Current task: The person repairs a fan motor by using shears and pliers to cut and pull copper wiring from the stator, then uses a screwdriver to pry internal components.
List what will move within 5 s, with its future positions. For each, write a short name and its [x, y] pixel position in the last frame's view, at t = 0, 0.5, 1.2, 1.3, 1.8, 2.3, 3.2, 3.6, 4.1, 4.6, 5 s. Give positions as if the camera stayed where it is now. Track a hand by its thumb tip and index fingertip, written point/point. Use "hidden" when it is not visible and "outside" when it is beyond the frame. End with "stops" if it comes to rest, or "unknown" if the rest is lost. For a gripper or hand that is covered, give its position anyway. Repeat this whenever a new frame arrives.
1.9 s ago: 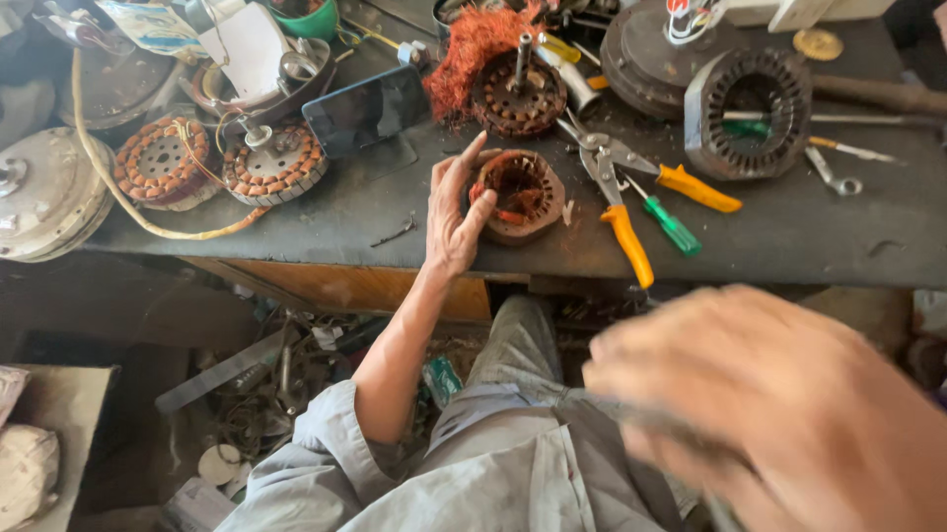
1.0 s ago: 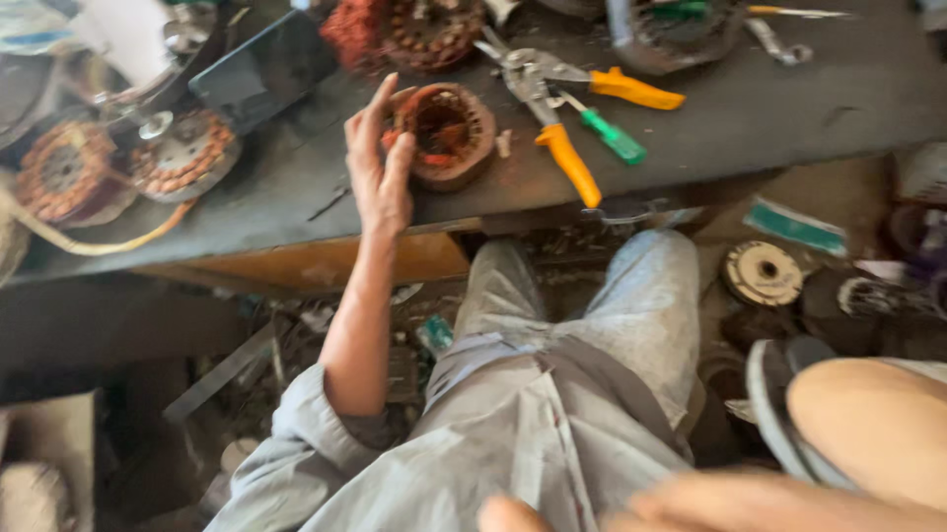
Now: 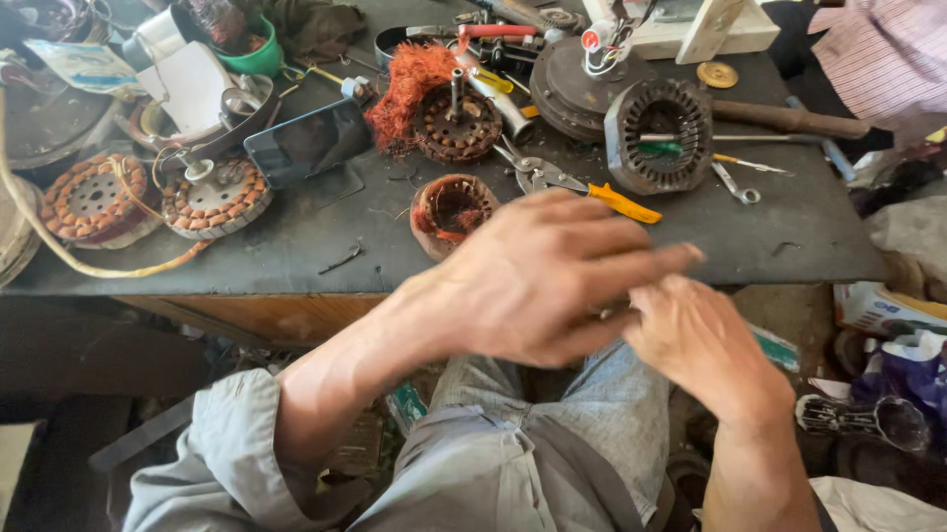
yellow-handled metal shears: [567, 186] [567, 186] [567, 186] [567, 186] [567, 186] [568, 199] [536, 309] [488, 330] [483, 327] [488, 329] [480, 325]
small rusty stator with cut copper windings: [454, 214] [454, 214] [454, 214] [454, 214] [454, 214] [464, 205] [439, 205] [437, 202] [448, 197] stops
left hand: [633, 328]/[702, 252] [698, 415]/[805, 372] [608, 430]/[700, 387] [639, 443]/[760, 395] [472, 237]/[502, 169] [458, 234]/[472, 155] [445, 230]/[459, 156] [447, 227]/[456, 150] [452, 236]/[457, 151] [457, 250]/[456, 157] [457, 250]/[460, 159]
right hand: [631, 319]/[633, 278] [578, 414]/[574, 370] [600, 429]/[600, 387] [598, 425]/[596, 384] [629, 317]/[644, 265] [567, 259]/[595, 175] [570, 394]/[533, 323] [531, 384]/[486, 345] [514, 375]/[473, 346] [480, 365]/[475, 351] [474, 363]/[467, 339]

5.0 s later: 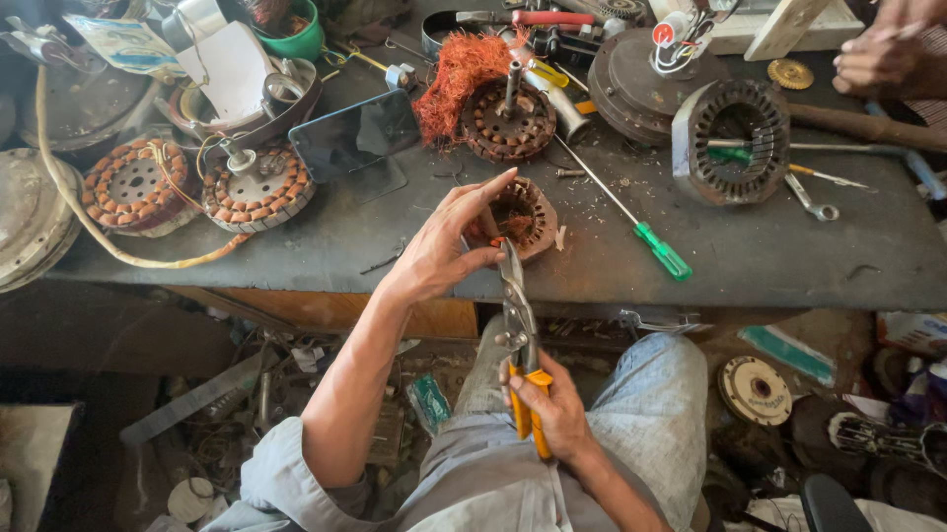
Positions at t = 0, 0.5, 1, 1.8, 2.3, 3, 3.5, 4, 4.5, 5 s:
yellow-handled metal shears: [522, 343] [552, 357] [539, 354] [528, 361] [532, 350] [675, 449] [713, 460] [669, 450] [641, 422] [609, 393]
small rusty stator with cut copper windings: [515, 217] [515, 216] [519, 220] [521, 228] [524, 235] [569, 259] [579, 251] [568, 271] [573, 262] [558, 245]
left hand: [500, 264]/[509, 168] [503, 254]/[501, 173] [497, 246]/[494, 169] [501, 246]/[494, 168] [499, 261]/[502, 174] [509, 236]/[502, 172] [517, 241]/[535, 168] [523, 256]/[569, 186] [515, 264]/[546, 193] [519, 261]/[542, 176]
right hand: [512, 380]/[502, 353] [542, 402]/[536, 384] [546, 400]/[516, 377] [517, 393]/[505, 365] [514, 377]/[525, 325] [620, 447]/[649, 399] [638, 447]/[661, 396] [619, 452]/[639, 398] [605, 450]/[622, 393] [609, 444]/[585, 382]

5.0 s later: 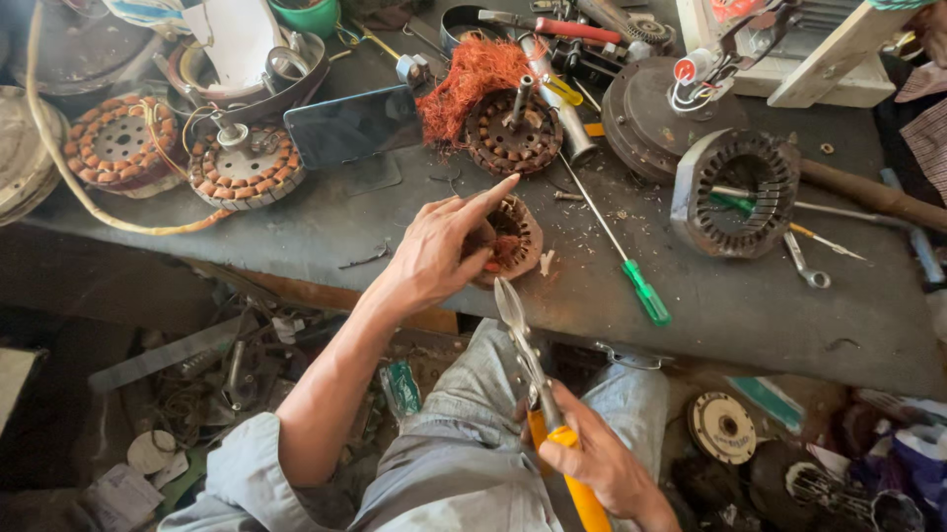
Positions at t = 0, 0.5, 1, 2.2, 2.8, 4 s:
yellow-handled metal shears: [540, 396] [540, 365] [528, 348] [504, 365] [511, 366] [498, 350]
small rusty stator with cut copper windings: [500, 239] [497, 233] [496, 218] stops
left hand: [482, 255]/[510, 171] [481, 251]/[509, 177] [479, 247]/[501, 170] [482, 243]/[492, 160] [472, 238]/[493, 161] [473, 249]/[501, 175]
right hand: [551, 449]/[542, 386] [578, 386]/[509, 372] [563, 349]/[497, 355] [486, 402]/[518, 342] [514, 401]/[491, 357] [476, 385]/[495, 349]

